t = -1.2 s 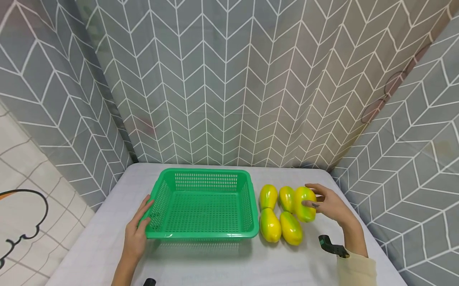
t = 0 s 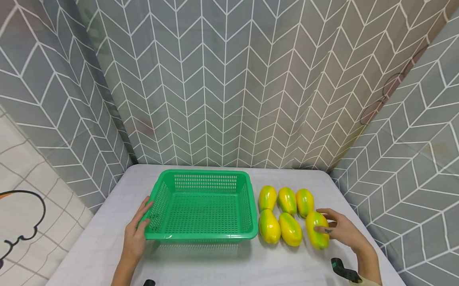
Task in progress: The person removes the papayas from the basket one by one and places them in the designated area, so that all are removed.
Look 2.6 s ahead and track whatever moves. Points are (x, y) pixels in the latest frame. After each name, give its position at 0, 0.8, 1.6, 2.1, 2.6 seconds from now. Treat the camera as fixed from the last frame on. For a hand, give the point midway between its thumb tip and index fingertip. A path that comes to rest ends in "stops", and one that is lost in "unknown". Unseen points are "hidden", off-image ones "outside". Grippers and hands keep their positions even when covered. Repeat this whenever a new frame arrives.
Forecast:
right hand: (316, 221) (311, 225) (313, 221) (312, 212) (304, 207)

